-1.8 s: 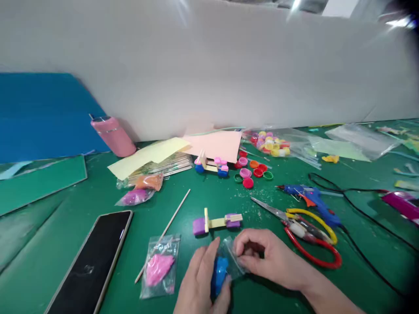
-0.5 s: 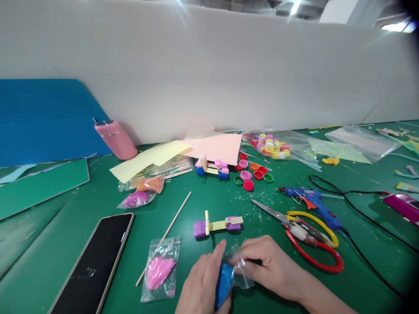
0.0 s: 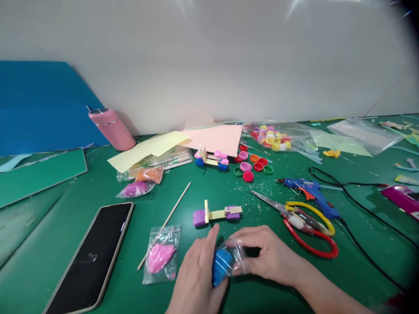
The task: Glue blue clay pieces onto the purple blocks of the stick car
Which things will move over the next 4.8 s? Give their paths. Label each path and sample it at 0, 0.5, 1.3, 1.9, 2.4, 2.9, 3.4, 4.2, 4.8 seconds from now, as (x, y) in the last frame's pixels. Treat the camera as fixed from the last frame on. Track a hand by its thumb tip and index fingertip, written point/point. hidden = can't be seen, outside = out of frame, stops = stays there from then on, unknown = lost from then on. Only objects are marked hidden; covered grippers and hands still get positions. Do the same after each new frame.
clear bag of blue clay: (225, 263) (227, 266) (228, 257) (228, 252) (227, 264) (226, 253) (226, 251) (226, 265) (221, 268)
left hand: (213, 270)/(218, 229) (213, 276)/(221, 230) (224, 269)/(220, 232) (218, 242)/(217, 269) (216, 241)/(209, 264) (208, 239)/(207, 263) (222, 247)/(221, 259) (229, 259)/(227, 266) (235, 263)/(232, 274)
right hand: (231, 276)/(222, 254) (227, 281)/(216, 263) (234, 263)/(225, 248) (237, 256)/(235, 246) (238, 268)/(235, 259) (242, 251)/(239, 246) (240, 253)/(237, 246) (244, 265)/(238, 265) (236, 274)/(228, 272)

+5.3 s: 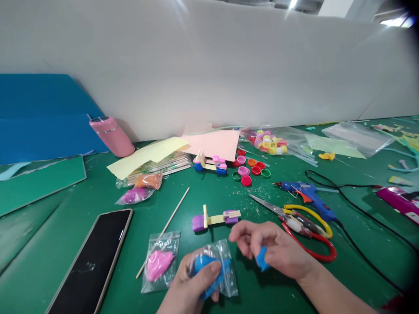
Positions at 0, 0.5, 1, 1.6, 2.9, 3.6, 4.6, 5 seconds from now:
clear bag of blue clay: (214, 269) (224, 269) (228, 279) stops
small blue clay piece: (262, 258) (249, 222) (230, 260) (237, 242) (232, 247) (236, 255) (236, 251) (220, 241)
small blue clay piece: hidden hidden hidden hidden hidden hidden (244, 248) (243, 231)
left hand: (225, 263)/(224, 270) (228, 264)/(224, 242) (232, 249)/(232, 274) (225, 238)/(237, 242) (229, 244)/(234, 251) (235, 250)/(236, 267) (233, 249)/(230, 271) (220, 235)/(227, 230)
right hand: (259, 264)/(257, 264) (251, 223)/(253, 221) (235, 270)/(228, 244) (236, 250)/(228, 240) (243, 258)/(227, 234) (239, 265)/(230, 250) (235, 253)/(237, 251) (244, 238)/(232, 230)

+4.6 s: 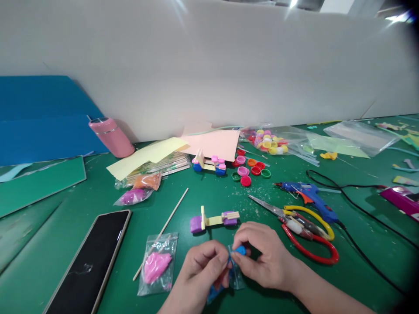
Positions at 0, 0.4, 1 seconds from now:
small blue clay piece: (234, 254) (217, 244) hidden
small blue clay piece: (242, 250) (241, 233) (237, 255)
left hand: (230, 252)/(227, 275) (217, 237)/(224, 232) (218, 237)/(219, 246)
right hand: (233, 256)/(235, 254) (242, 240)/(229, 232) (244, 256)/(220, 238)

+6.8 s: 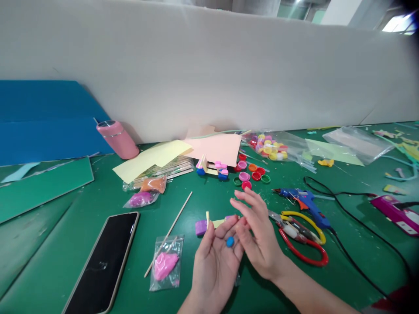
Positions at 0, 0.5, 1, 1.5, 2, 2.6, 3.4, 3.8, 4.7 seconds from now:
small blue clay piece: (230, 242) (238, 246) (244, 246) (246, 248) (246, 243) (251, 246) (251, 248) stops
left hand: (216, 222)/(233, 218) (223, 226)/(241, 222) (244, 243)/(249, 246) (243, 242)/(251, 252) (243, 241)/(247, 239) (248, 243)/(253, 249) (249, 243)/(252, 245) (250, 244)/(255, 244) (256, 245)/(259, 255)
right hand: (237, 229)/(229, 207) (241, 249)/(236, 239) (253, 246)/(246, 233) (259, 236)/(254, 241) (246, 250)/(243, 235) (252, 254)/(245, 242) (250, 253)/(244, 241) stops

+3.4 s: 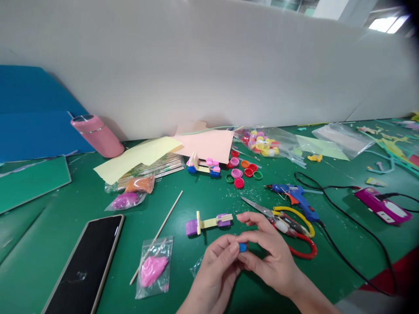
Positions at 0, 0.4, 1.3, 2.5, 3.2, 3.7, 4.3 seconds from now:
left hand: (240, 244)/(243, 245) (241, 244)/(246, 243) (247, 245)/(250, 255) (237, 237)/(244, 248) (242, 243)/(247, 257) (244, 245)/(244, 256) (243, 242)/(247, 249)

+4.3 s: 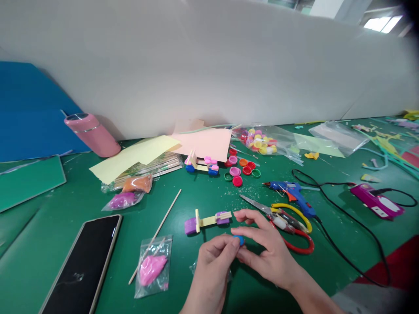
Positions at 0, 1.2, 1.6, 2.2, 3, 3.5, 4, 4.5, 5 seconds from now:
left hand: (241, 238)/(246, 245) (235, 238)/(238, 246) (238, 238)/(243, 248) (240, 239)/(248, 254) (237, 236)/(241, 240) (244, 242)/(245, 248) (241, 239)/(245, 252) (235, 236)/(239, 247) (240, 239)/(241, 246)
right hand: (238, 250)/(231, 234) (236, 249)/(230, 238) (244, 252)/(234, 231) (244, 241)/(231, 228) (241, 245)/(233, 221) (237, 250)/(229, 236) (237, 249)/(228, 237) (234, 249)/(227, 234) (236, 248)/(228, 232)

